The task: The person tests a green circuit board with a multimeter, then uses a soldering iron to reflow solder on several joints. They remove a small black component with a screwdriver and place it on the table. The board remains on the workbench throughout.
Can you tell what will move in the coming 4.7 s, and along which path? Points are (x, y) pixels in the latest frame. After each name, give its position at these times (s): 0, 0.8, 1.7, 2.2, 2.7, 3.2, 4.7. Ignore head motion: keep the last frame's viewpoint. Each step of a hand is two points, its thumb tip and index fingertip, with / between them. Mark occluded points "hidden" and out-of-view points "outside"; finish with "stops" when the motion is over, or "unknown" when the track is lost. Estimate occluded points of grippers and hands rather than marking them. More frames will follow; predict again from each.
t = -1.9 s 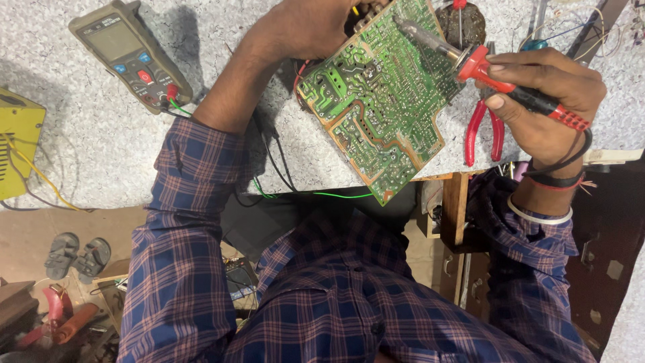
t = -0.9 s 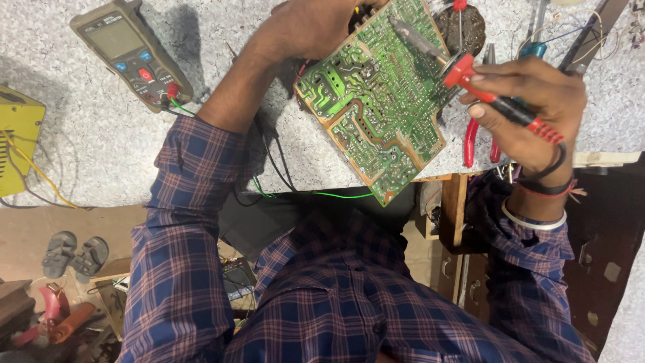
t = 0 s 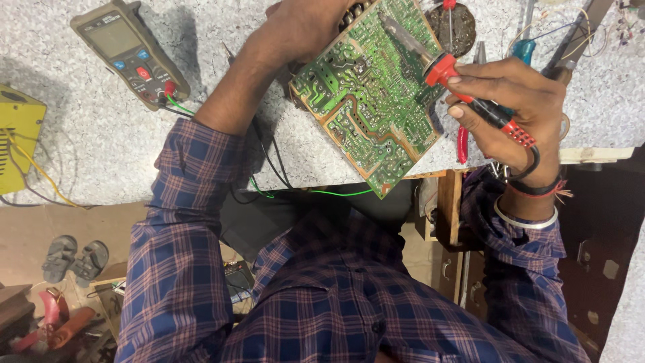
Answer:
red and black soldering iron: (448, 77) (472, 56) (464, 55) (461, 55) (462, 56) (461, 54) (471, 55)
left hand: (360, 31)/(368, 2) (370, 51)/(378, 6) (370, 44)/(376, 8) (370, 45)/(375, 7) (365, 48)/(373, 7) (358, 44)/(370, 9) (355, 46)/(371, 13)
right hand: (451, 109)/(457, 85) (475, 83)/(484, 60) (468, 87)/(477, 60) (465, 81)/(475, 58) (466, 84)/(476, 60) (465, 82)/(473, 62) (475, 83)/(486, 57)

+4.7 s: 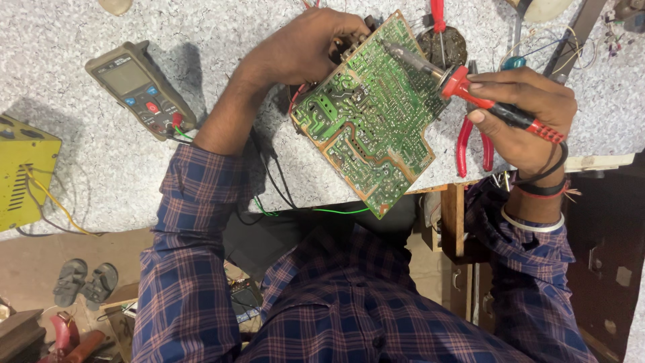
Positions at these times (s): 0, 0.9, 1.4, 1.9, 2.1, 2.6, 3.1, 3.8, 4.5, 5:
red and black soldering iron: (462, 87) (458, 87) (447, 98) (448, 97) (452, 96) (453, 97) (460, 98) (440, 103) (440, 100) (458, 90)
left hand: (352, 78)/(366, 48) (351, 77)/(368, 49) (356, 74)/(367, 45) (365, 62)/(372, 37) (368, 63)/(376, 38) (368, 67)/(376, 43) (367, 82)/(375, 41) stops
right hand: (468, 113)/(476, 88) (471, 112)/(478, 88) (452, 128)/(457, 104) (451, 125)/(460, 101) (454, 124)/(461, 100) (458, 125)/(464, 100) (460, 121)/(470, 98) (444, 126)/(452, 104) (447, 124)/(452, 107) (468, 117)/(474, 95)

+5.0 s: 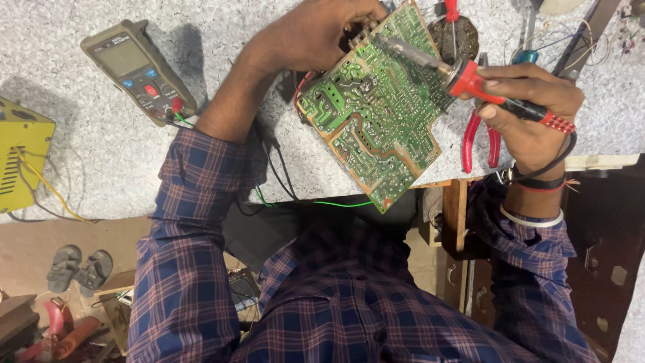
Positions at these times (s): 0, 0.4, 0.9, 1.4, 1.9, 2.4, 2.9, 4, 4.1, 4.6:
red and black soldering iron: (471, 83) (466, 84) (475, 80) (468, 83) (464, 84) (461, 88) (462, 90) (455, 95) stops
left hand: (373, 72)/(385, 29) (373, 71)/(387, 27) (369, 69)/(379, 29) (369, 68)/(376, 29) (374, 65)/(376, 29) (376, 61)/(380, 26) (379, 63)/(385, 27) (377, 57)/(383, 26) (376, 53)/(385, 26) (375, 60)/(386, 27)
right hand: (480, 111)/(487, 89) (473, 106)/(481, 84) (479, 105)/(489, 82) (476, 107)/(484, 85) (475, 110)/(479, 89) (473, 112)/(477, 91) (468, 116)/(474, 95) (458, 123)/(466, 98) stops

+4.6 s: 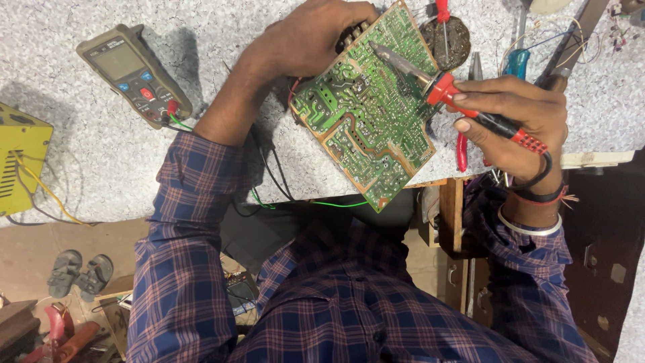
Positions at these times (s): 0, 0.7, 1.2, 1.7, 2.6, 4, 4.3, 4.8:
red and black soldering iron: (448, 94) (450, 93) (459, 84) (458, 75) (459, 74) (464, 79) (466, 80) (453, 86)
left hand: (367, 61)/(377, 29) (366, 64)/(372, 34) (365, 62)/(370, 34) (365, 59)/(369, 34) (364, 66)/(369, 32) (360, 64)/(376, 32) (354, 63)/(372, 19) (360, 69)/(374, 36)
right hand: (451, 121)/(458, 95) (456, 122)/(463, 99) (466, 110)/(473, 90) (464, 102)/(472, 79) (462, 98)/(469, 75) (466, 105)/(477, 82) (469, 105)/(479, 84) (462, 112)/(468, 94)

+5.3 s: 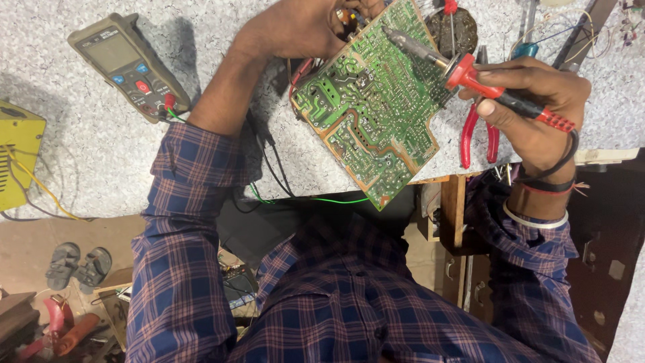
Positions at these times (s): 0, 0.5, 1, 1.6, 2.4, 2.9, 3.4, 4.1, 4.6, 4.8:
red and black soldering iron: (468, 77) (457, 86) (458, 86) (461, 85) (466, 81) (472, 71) (453, 89) (456, 86) (470, 80) (468, 79)
left hand: (365, 62)/(381, 23) (367, 62)/(377, 28) (373, 60)/(373, 27) (377, 57)/(374, 26) (359, 60)/(377, 26) (365, 63)/(376, 22) (372, 62)/(374, 26) (377, 45)/(377, 19) (373, 49)/(377, 20) (377, 54)/(376, 24)
right hand: (479, 103)/(485, 80) (462, 118)/(470, 90) (464, 116)/(471, 92) (466, 114)/(473, 89) (476, 105)/(482, 81) (490, 93)/(488, 72) (463, 123)/(472, 99) (463, 117)/(471, 94) (484, 106)/(488, 83) (476, 105)/(483, 80)

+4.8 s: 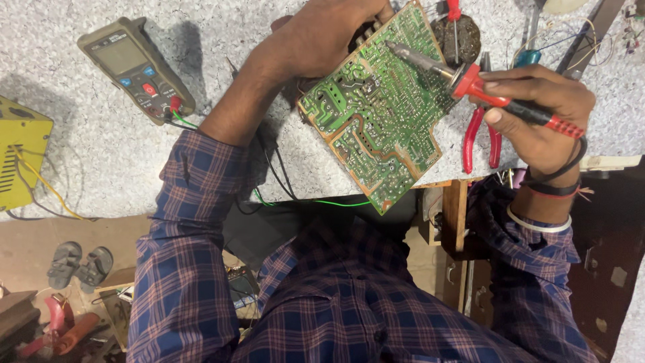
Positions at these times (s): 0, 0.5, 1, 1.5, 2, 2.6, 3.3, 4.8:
red and black soldering iron: (474, 86) (470, 91) (474, 87) (474, 88) (475, 91) (471, 90) (472, 95) (554, 55)
left hand: (382, 60)/(382, 30) (367, 71)/(387, 30) (361, 69)/(391, 24) (364, 63)/(390, 24) (360, 66)/(390, 23) (363, 70)/(396, 27) (363, 72)/(398, 34) (355, 67)/(398, 31)
right hand: (481, 111)/(488, 87) (477, 116)/(486, 97) (480, 114)/(489, 91) (481, 114)/(489, 93) (481, 116)/(489, 95) (478, 119)/(487, 92) (483, 119)/(489, 95) (591, 65)/(557, 53)

